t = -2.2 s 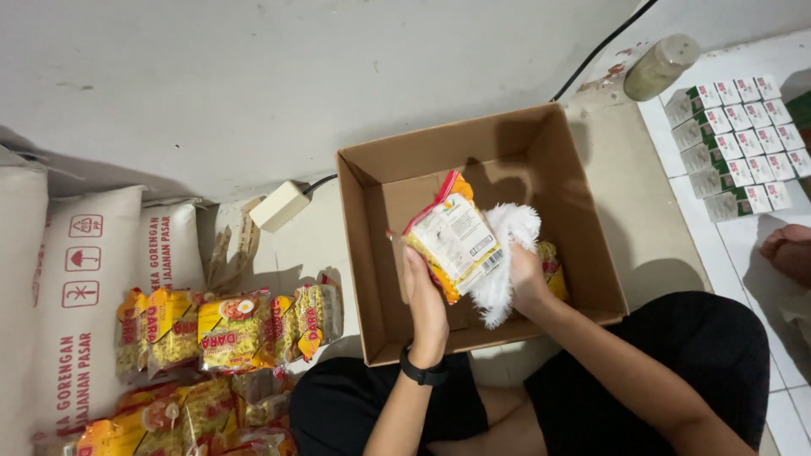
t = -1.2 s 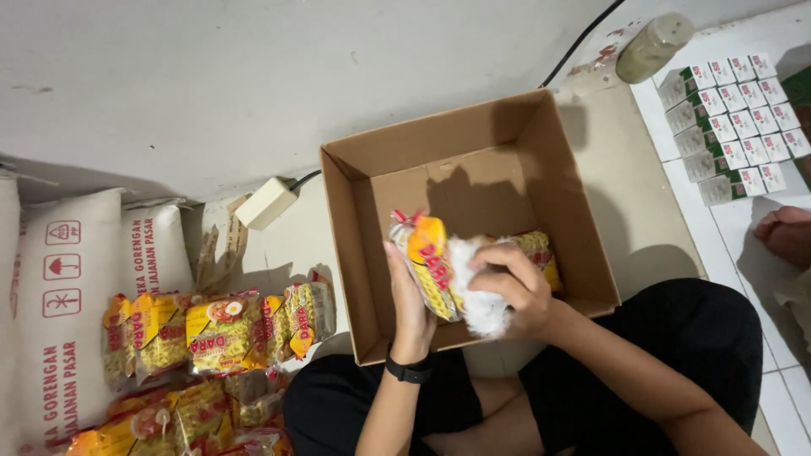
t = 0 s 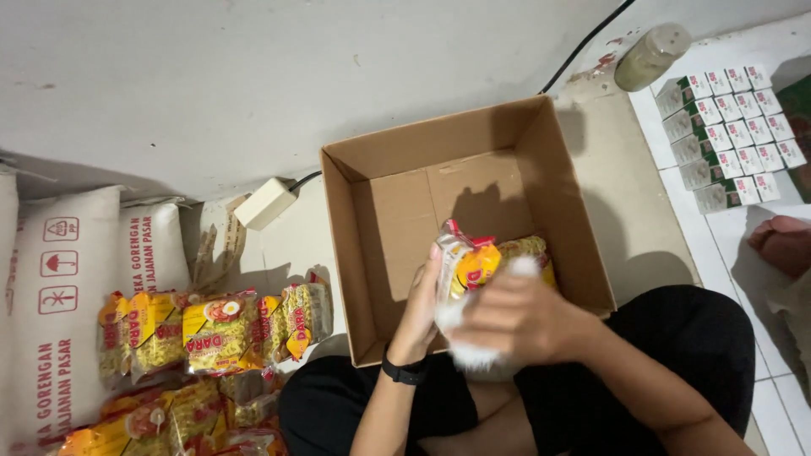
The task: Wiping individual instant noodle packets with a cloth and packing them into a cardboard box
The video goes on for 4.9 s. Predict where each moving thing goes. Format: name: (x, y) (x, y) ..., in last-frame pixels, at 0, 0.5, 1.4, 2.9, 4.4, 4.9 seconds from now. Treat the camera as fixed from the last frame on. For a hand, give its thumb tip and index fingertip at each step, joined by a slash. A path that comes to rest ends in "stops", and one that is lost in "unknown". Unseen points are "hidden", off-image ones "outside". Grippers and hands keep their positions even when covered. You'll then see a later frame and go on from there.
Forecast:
yellow instant noodle packet: (466, 272) (471, 274) (471, 275) (472, 290) (467, 269) (464, 268)
fluffy white cloth: (482, 319) (479, 320) (478, 321) (499, 278) (476, 304) (477, 296)
right hand: (471, 334)/(451, 326) (463, 329)/(456, 322) (468, 329)/(453, 321) (487, 287)/(490, 271) (470, 303)/(473, 306) (475, 298)/(477, 299)

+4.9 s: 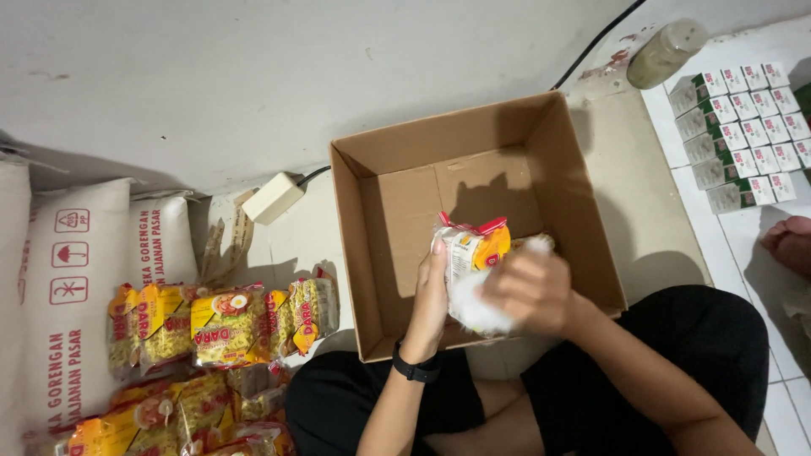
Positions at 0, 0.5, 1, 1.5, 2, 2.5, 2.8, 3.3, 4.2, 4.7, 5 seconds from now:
yellow instant noodle packet: (471, 266) (445, 259) (427, 283) (438, 243) (421, 240) (446, 242) (446, 244) (451, 253) (429, 238) (459, 250) (455, 247)
fluffy white cloth: (485, 294) (491, 280) (488, 279) (513, 238) (475, 270) (489, 265) (501, 254) (524, 251) (506, 269) (485, 291) (496, 275)
left hand: (446, 240)/(471, 240) (409, 244)/(428, 233) (409, 313)/(365, 260) (395, 238)/(430, 222) (381, 238)/(410, 227) (413, 236)/(432, 226) (421, 239)/(439, 229) (420, 243)/(444, 238) (401, 232)/(423, 223) (428, 246)/(450, 237) (424, 247)/(446, 237)
right hand: (483, 296)/(485, 297) (478, 282)/(480, 269) (477, 234)/(451, 257) (510, 253)/(513, 209) (469, 271)/(472, 248) (478, 258)/(483, 252) (487, 241)/(507, 220) (525, 265)/(509, 233) (500, 252)/(514, 232) (478, 303)/(470, 295) (482, 288)/(475, 279)

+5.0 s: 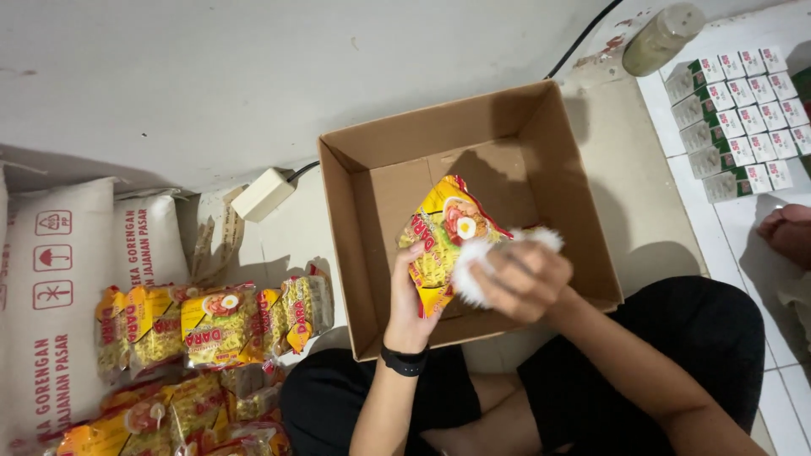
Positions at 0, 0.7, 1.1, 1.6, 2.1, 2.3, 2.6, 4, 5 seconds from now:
yellow instant noodle packet: (447, 241) (451, 233) (451, 232) (451, 230) (455, 233) (453, 233) (450, 232) (441, 241) (430, 236)
fluffy white cloth: (488, 267) (462, 293) (457, 300) (468, 284) (488, 268) (521, 230) (492, 252) (517, 253) (487, 227)
left hand: (416, 242)/(438, 231) (416, 235)/(440, 227) (414, 234)/(437, 226) (422, 239)/(431, 225) (431, 240)/(433, 225) (431, 236)/(436, 223) (422, 236)/(434, 223) (424, 243)/(418, 227) (421, 274)/(396, 222)
right hand: (474, 281)/(467, 272) (446, 300)/(456, 303) (445, 305)/(453, 308) (455, 296)/(468, 296) (474, 273)/(487, 274) (508, 227)/(519, 233) (478, 251)/(488, 252) (496, 246)/(509, 231) (492, 241)/(480, 216)

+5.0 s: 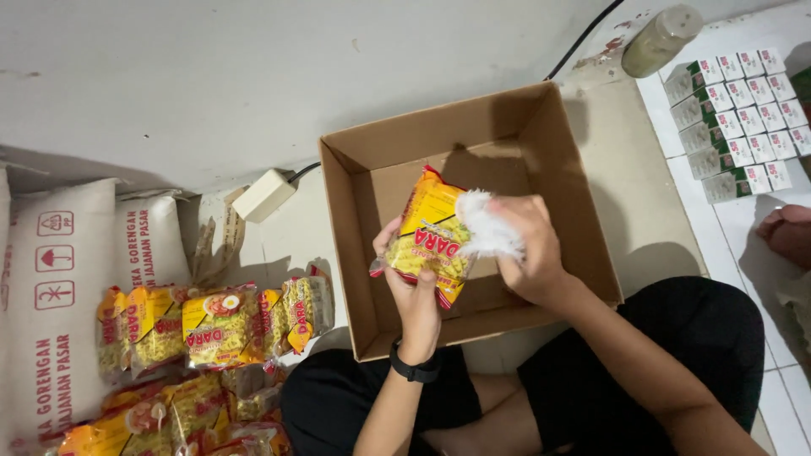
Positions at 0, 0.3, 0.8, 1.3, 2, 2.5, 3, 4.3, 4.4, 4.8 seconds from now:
yellow instant noodle packet: (431, 237) (436, 233) (433, 235) (448, 240) (459, 250) (465, 251) (470, 257) (482, 257) stops
fluffy white cloth: (488, 227) (450, 290) (453, 275) (489, 246) (491, 257) (501, 240) (516, 225) (517, 209) (511, 223) (515, 213)
left hand: (422, 275)/(396, 222) (399, 281)/(396, 225) (403, 277)/(397, 229) (472, 284)/(415, 240) (489, 268)/(437, 235) (492, 265)/(456, 240) (496, 265)/(462, 239) (503, 272)/(459, 235) stops
right hand: (493, 241)/(481, 216) (449, 320)/(431, 303) (460, 291)/(438, 281) (494, 276)/(476, 256) (485, 282)/(468, 270) (500, 270)/(484, 261) (503, 262)/(494, 248) (523, 243)/(493, 229) (508, 257)/(484, 241) (509, 242)/(486, 230)

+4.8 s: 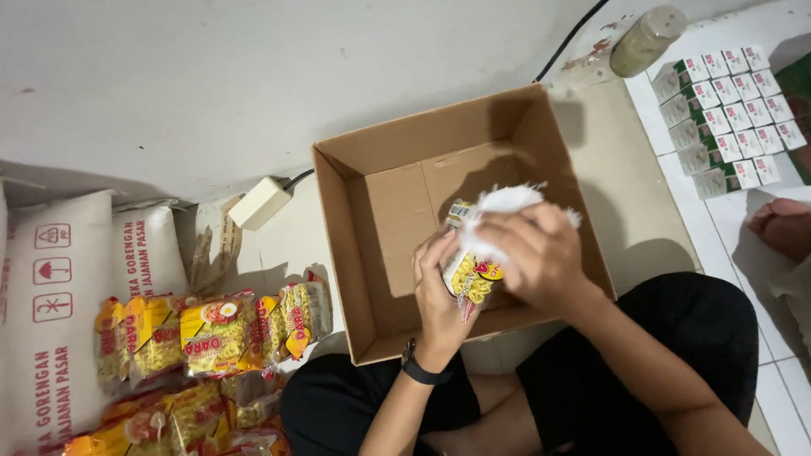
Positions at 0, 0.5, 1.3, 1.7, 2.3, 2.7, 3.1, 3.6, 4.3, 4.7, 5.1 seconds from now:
yellow instant noodle packet: (473, 261) (464, 249) (454, 253) (456, 244) (452, 254) (465, 239) (456, 243) (456, 245) (460, 236) (455, 249) (461, 244)
fluffy white cloth: (503, 217) (469, 249) (488, 220) (461, 266) (476, 235) (456, 265) (485, 208) (485, 205) (449, 272) (482, 224) (493, 207)
left hand: (494, 273)/(451, 234) (478, 273)/(434, 234) (477, 268)/(434, 236) (478, 268)/(430, 235) (478, 266)/(437, 236) (480, 271)/(439, 230) (471, 270)/(439, 226) (470, 271)/(443, 224) (475, 267)/(446, 228) (479, 263)/(449, 227) (482, 261)/(452, 229)
right hand: (498, 246)/(476, 234) (471, 269)/(451, 262) (496, 245)/(476, 235) (460, 285)/(449, 282) (477, 249)/(462, 245) (455, 284)/(438, 276) (484, 222)/(472, 208) (487, 220)/(474, 207) (444, 285)/(434, 275) (467, 234)/(465, 225) (493, 216)/(482, 208)

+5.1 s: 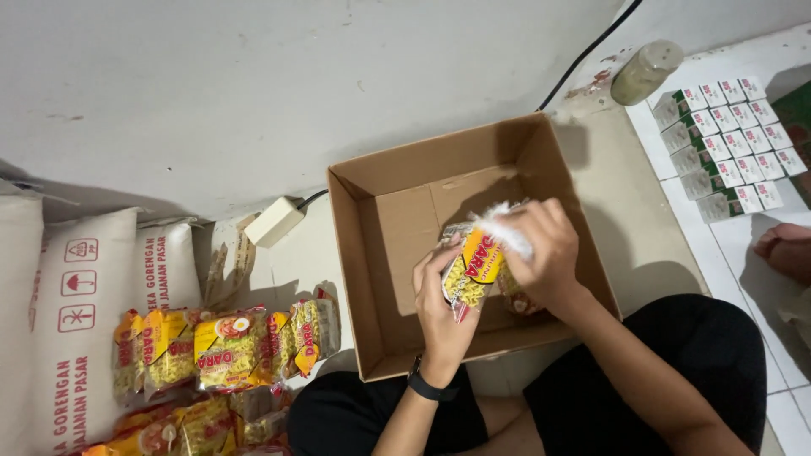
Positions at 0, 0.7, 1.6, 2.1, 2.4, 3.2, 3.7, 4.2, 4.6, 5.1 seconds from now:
yellow instant noodle packet: (473, 266) (466, 271) (461, 275) (469, 286) (473, 283) (409, 281) (455, 296) (466, 300) (464, 291) (452, 285)
fluffy white cloth: (504, 231) (488, 262) (502, 248) (500, 257) (513, 248) (510, 269) (498, 291) (506, 301) (455, 355) (462, 316)
left hand: (492, 283)/(464, 251) (487, 288)/(460, 251) (479, 298)/(447, 251) (484, 299)/(455, 255) (486, 294)/(453, 253) (369, 327)/(386, 272) (400, 299)/(425, 276) (417, 326)/(463, 282) (409, 329)/(447, 285) (395, 287)/(435, 264)
right hand: (504, 239)/(493, 231) (480, 268)/(484, 259) (487, 259)/(489, 249) (485, 263)/(490, 255) (492, 250)/(500, 235) (503, 258)/(508, 238) (493, 294)/(503, 292) (508, 302)/(514, 308) (467, 345)/(471, 353) (476, 322)/(474, 319)

